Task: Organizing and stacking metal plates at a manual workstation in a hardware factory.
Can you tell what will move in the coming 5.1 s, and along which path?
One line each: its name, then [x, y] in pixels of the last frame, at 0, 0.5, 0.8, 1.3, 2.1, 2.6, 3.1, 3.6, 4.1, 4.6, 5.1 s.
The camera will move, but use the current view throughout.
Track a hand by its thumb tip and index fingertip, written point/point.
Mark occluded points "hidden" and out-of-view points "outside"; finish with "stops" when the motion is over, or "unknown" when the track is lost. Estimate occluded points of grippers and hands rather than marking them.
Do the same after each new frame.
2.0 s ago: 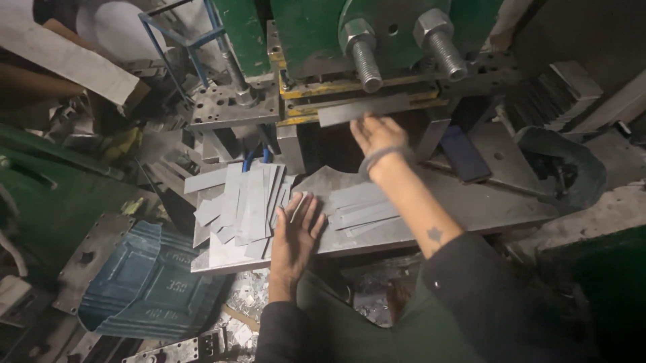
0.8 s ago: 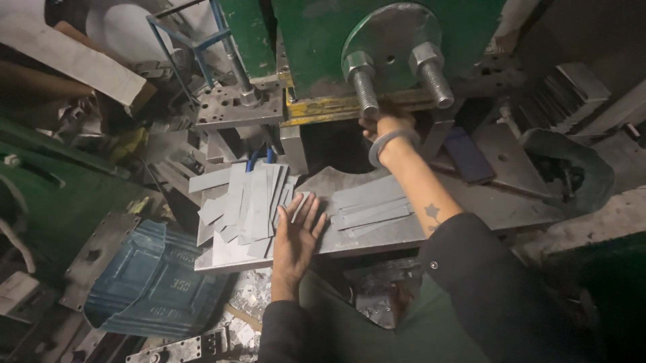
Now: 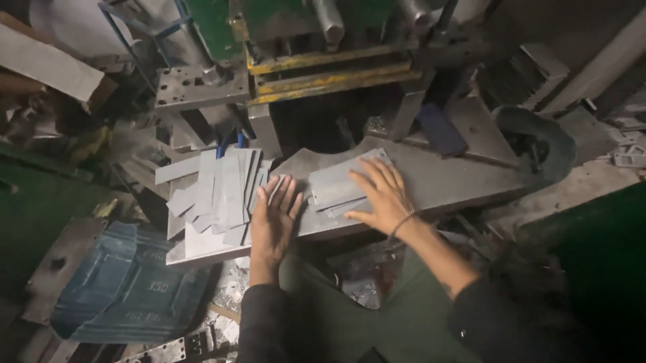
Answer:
stack of grey metal plates: [346, 189] [346, 189] [346, 189] [354, 178] [354, 179] [355, 177] [355, 172] [355, 178] [351, 179] [357, 176] [357, 178]
left hand: [256, 188]/[276, 175] [263, 189]/[274, 178] [304, 179]/[294, 170] [340, 212]/[333, 159] [342, 203]/[337, 171] [333, 198]/[340, 164] [333, 192]/[340, 172] [322, 180]/[328, 168] [321, 182]/[328, 165] [336, 188]/[339, 169] [337, 188]/[334, 177]
right hand: [347, 214]/[350, 172] [343, 207]/[346, 167] [344, 206]/[346, 167] [362, 207]/[353, 153] [364, 202]/[357, 162] [365, 192]/[361, 167] [370, 184]/[363, 169] [368, 169]/[360, 158] [365, 175]/[358, 159] [373, 177]/[367, 154] [378, 172]/[374, 164]

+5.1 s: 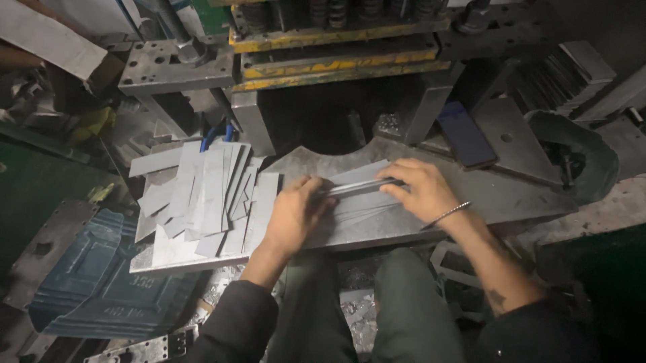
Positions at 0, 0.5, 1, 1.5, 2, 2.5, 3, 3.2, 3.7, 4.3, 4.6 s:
stack of grey metal plates: [358, 195] [361, 195] [361, 195] [361, 195] [361, 195] [361, 195] [361, 195] [361, 195] [361, 195] [369, 190] [371, 188]
grey metal plate with holes: [358, 187] [369, 237] [368, 229] [372, 231] [368, 228] stops
left hand: [334, 204]/[332, 191] [332, 262]/[343, 244] [353, 254]/[348, 235] [350, 258]/[351, 238] [340, 253]/[336, 231] [329, 256]/[328, 229] [330, 257]/[319, 226] [324, 254]/[319, 231] [325, 254]/[322, 233] [358, 218]/[343, 179] [359, 219]/[352, 166]
right hand: [383, 190]/[379, 179] [404, 241]/[396, 230] [400, 232]/[392, 220] [400, 242]/[394, 232] [400, 235]/[397, 223] [402, 232]/[391, 216] [402, 242]/[414, 205] [407, 238]/[418, 210] [408, 236]/[421, 217] [402, 232]/[413, 217] [401, 233]/[412, 219]

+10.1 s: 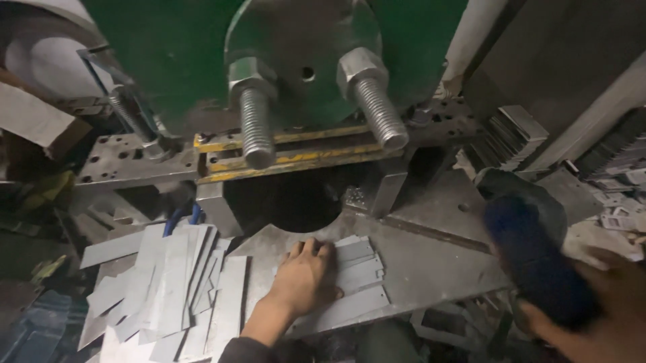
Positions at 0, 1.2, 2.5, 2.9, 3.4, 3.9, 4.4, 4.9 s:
stack of grey metal plates: [346, 266] [346, 266] [337, 266] [338, 265] [341, 266] [339, 262] [326, 247] [329, 249]
grey metal plate with holes: [341, 312] [341, 312] [322, 324] [322, 324] [326, 321] stops
dark blue smartphone: [538, 262] [421, 217] stops
left hand: [334, 293]/[327, 246] [332, 296]/[326, 252] [317, 304]/[310, 255] [322, 301]/[308, 248] [319, 301]/[305, 249] [321, 295]/[313, 243] [305, 271]/[299, 235] [310, 269]/[302, 243]
right hand: [514, 306]/[529, 289] [384, 263]/[410, 221] [344, 337]/[342, 313] [348, 337]/[341, 313] [347, 335]/[342, 310] stops

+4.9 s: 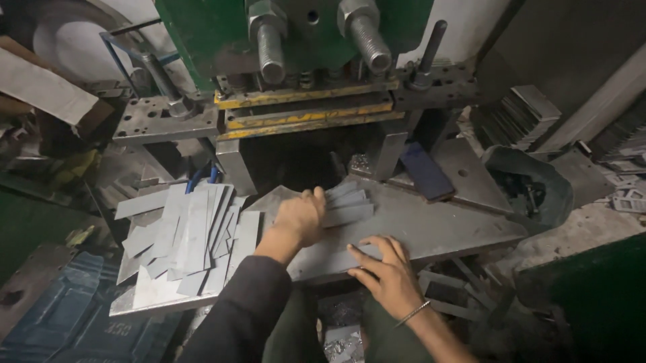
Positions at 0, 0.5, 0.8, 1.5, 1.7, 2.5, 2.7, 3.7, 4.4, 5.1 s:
stack of grey metal plates: [338, 206] [341, 215] [345, 217] [336, 214] [336, 206] [333, 212] [335, 213] [330, 205] stops
left hand: [320, 223]/[313, 199] [320, 227]/[320, 198] [328, 230]/[329, 202] [302, 224]/[308, 212] [303, 217]/[309, 205] [306, 238]/[304, 193] [303, 242]/[306, 202] [306, 225]/[305, 198] [312, 228]/[307, 188] [305, 231]/[308, 192]
right hand: [353, 273]/[348, 251] [353, 268]/[351, 237] [354, 232]/[350, 189] [352, 228]/[352, 205] [353, 220]/[354, 196] [361, 224]/[349, 181] [364, 226]/[351, 200] [354, 217]/[345, 187] [359, 215]/[346, 179] [366, 218]/[355, 168]

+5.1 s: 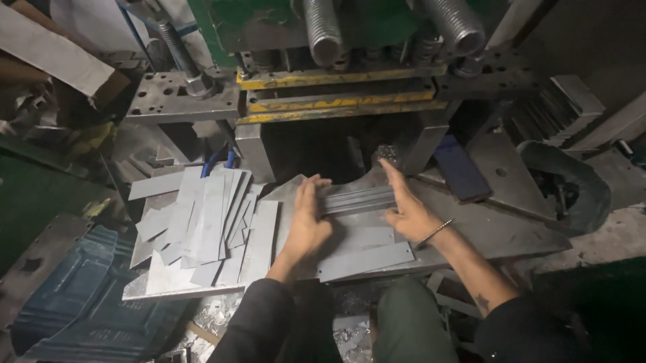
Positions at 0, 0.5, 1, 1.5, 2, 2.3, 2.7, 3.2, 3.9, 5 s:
stack of grey metal plates: [355, 200] [360, 206] [360, 206] [358, 205] [357, 202] [355, 202] [354, 204] [353, 202] [361, 205] [357, 215]
left hand: [325, 225]/[330, 184] [318, 233]/[330, 182] [326, 228]/[334, 182] [324, 230]/[327, 175] [325, 242]/[330, 208] [314, 237]/[333, 223] [323, 244]/[329, 222] [325, 242]/[328, 214] [320, 216]/[328, 204] [328, 229]/[324, 214]
right hand: [390, 216]/[383, 162] [392, 216]/[395, 155] [393, 213]/[394, 160] [388, 215]/[388, 165] [385, 207]/[378, 189] [385, 208]/[379, 189] [385, 209]/[378, 190] [385, 210]/[378, 189] [391, 211]/[379, 191] [387, 219]/[380, 202]

